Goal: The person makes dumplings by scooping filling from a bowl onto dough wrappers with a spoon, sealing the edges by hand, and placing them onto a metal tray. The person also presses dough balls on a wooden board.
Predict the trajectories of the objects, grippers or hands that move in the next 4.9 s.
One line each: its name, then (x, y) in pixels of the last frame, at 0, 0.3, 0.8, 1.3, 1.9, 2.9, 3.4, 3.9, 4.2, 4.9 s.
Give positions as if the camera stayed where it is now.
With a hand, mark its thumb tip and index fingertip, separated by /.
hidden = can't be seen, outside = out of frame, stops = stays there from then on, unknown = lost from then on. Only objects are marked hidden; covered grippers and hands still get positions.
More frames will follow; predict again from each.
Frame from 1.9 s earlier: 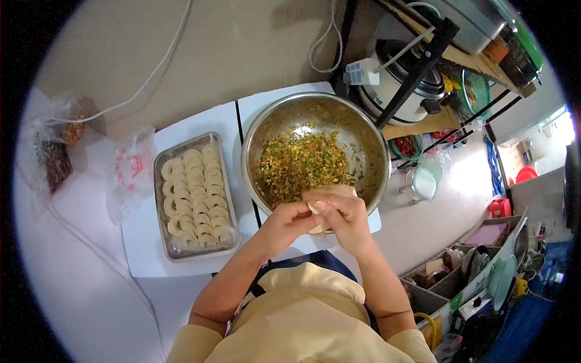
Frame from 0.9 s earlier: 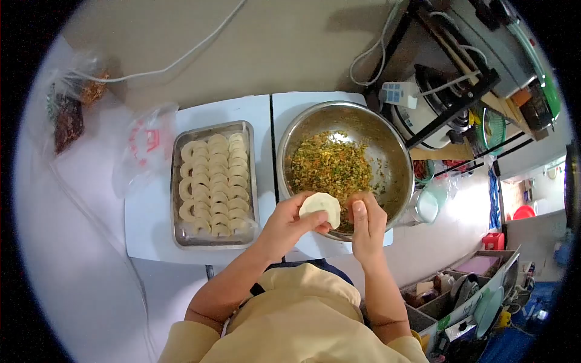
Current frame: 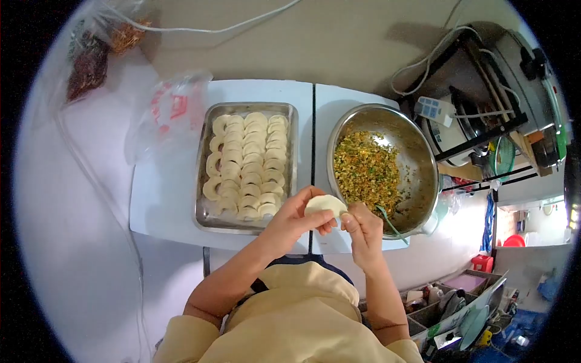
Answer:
crescent dumpling: (326, 206) (273, 226) (218, 216) (199, 203) (211, 211) hidden hidden hidden hidden hidden
left hand: (328, 212)/(330, 200) (310, 236)/(313, 207) (256, 222)/(259, 204) (211, 209)/(204, 202) (209, 205)/(208, 200) (378, 293)/(382, 288) (406, 336)/(410, 334) (405, 335)/(408, 335) (402, 326)/(406, 325) (392, 305)/(396, 303)
right hand: (342, 216)/(343, 224) (309, 221)/(309, 215) (263, 224)/(252, 205) (289, 223)/(286, 211) (324, 247)/(322, 237) outside/(371, 362) outside outside outside outside

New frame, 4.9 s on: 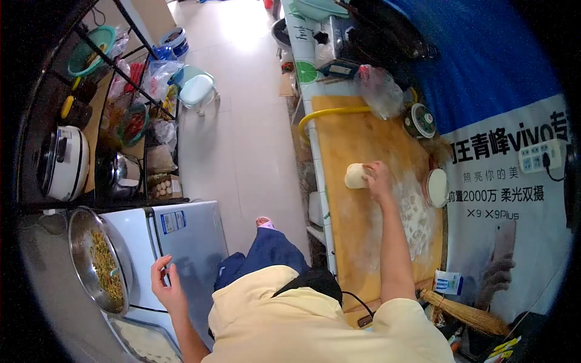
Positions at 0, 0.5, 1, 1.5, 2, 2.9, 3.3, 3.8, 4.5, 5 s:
stack of dough wrappers: (357, 176) (358, 175) (347, 164) (360, 174) stops
dumpling wrapper: hidden hidden hidden hidden (279, 185) (279, 185) (279, 185) (279, 184) (231, 173) (192, 181)
left hand: (171, 267)/(169, 260) (149, 299)/(146, 294) (146, 325)/(144, 319) (163, 302)/(164, 295) (184, 275)/(189, 272) (241, 215)/(243, 215) (241, 202)/(242, 203) (236, 201)/(238, 201) (220, 166)/(236, 167) unknown
right hand: (364, 178)/(365, 166) (366, 168)/(368, 167) (352, 155)/(354, 151) (386, 179)/(395, 182) (347, 169)/(349, 163) (287, 203)/(287, 205) (284, 189)/(286, 191) (282, 185)/(284, 187) (236, 192)/(238, 188) (190, 239)/(190, 207)

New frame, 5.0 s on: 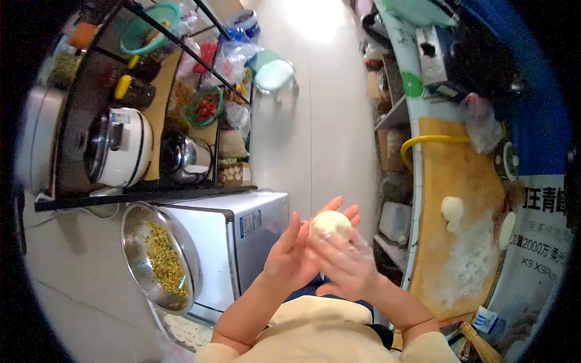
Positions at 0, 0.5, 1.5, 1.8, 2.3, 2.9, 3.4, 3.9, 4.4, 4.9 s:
dumpling wrapper: (330, 228) (348, 319) (395, 325) (389, 318) (400, 329) (403, 321) (388, 335) outside (209, 350) (190, 346)
right hand: (321, 294)/(316, 251) outside/(394, 300) (409, 303)/(406, 297) (418, 289)/(406, 289) (451, 295)/(413, 299) (461, 285)/(450, 281) (407, 316)/(410, 317) (320, 362)/outside (225, 350)/(223, 348) (179, 288)/(173, 282)

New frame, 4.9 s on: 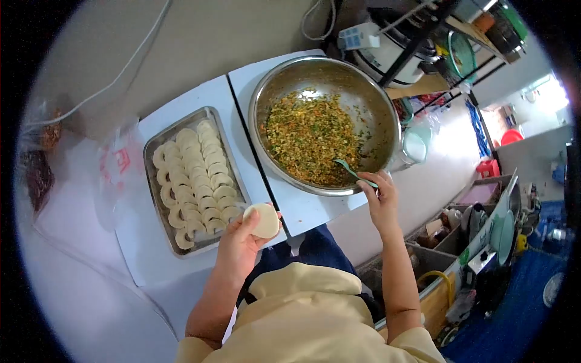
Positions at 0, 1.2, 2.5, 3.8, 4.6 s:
dumpling wrapper: (261, 221) (287, 179) (323, 150) (342, 158) (364, 170)
green plastic spoon: (354, 172) (358, 176) (341, 172) (365, 158) (364, 148)
left hand: (252, 211)/(268, 209) (280, 171)/(287, 163) (308, 146)/(322, 136) (328, 147)/(341, 140) (377, 187)/(371, 154)
right hand: (363, 183)/(363, 172) (388, 168)/(376, 171) (365, 214)/(361, 195) (377, 166)/(376, 152) (375, 182)/(372, 168)

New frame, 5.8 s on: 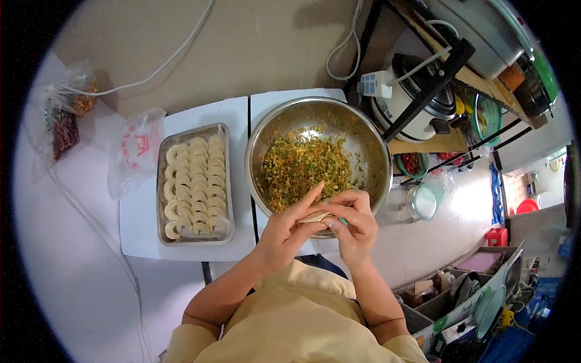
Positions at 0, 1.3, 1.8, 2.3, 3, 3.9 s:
left hand: (319, 223)/(320, 185) (321, 218)/(325, 212) (319, 212)/(326, 207) (320, 216)/(327, 212) (321, 214)/(331, 212) (319, 207)/(325, 201)
right hand: (323, 220)/(327, 209) (321, 208)/(317, 202) (322, 200)/(320, 196) (321, 201)/(318, 197) stops

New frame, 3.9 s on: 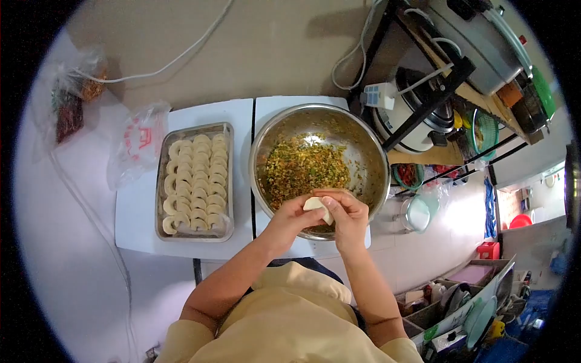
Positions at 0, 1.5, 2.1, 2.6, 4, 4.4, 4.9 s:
dumpling wrapper: (318, 209) (318, 209) (317, 211) (314, 210) (284, 216) (247, 230) (196, 222)
left hand: (321, 208)/(327, 202) (319, 213)/(326, 207) (319, 215)/(321, 205) (318, 215)/(317, 202) (283, 221)/(285, 204) (253, 239)/(257, 216) (202, 228)/(200, 213)
right hand: (324, 200)/(319, 196) (335, 219)/(336, 225) (334, 219)/(331, 230) (330, 222)/(328, 231) (299, 220)/(299, 225) (248, 226)/(246, 221) (207, 234)/(202, 224)

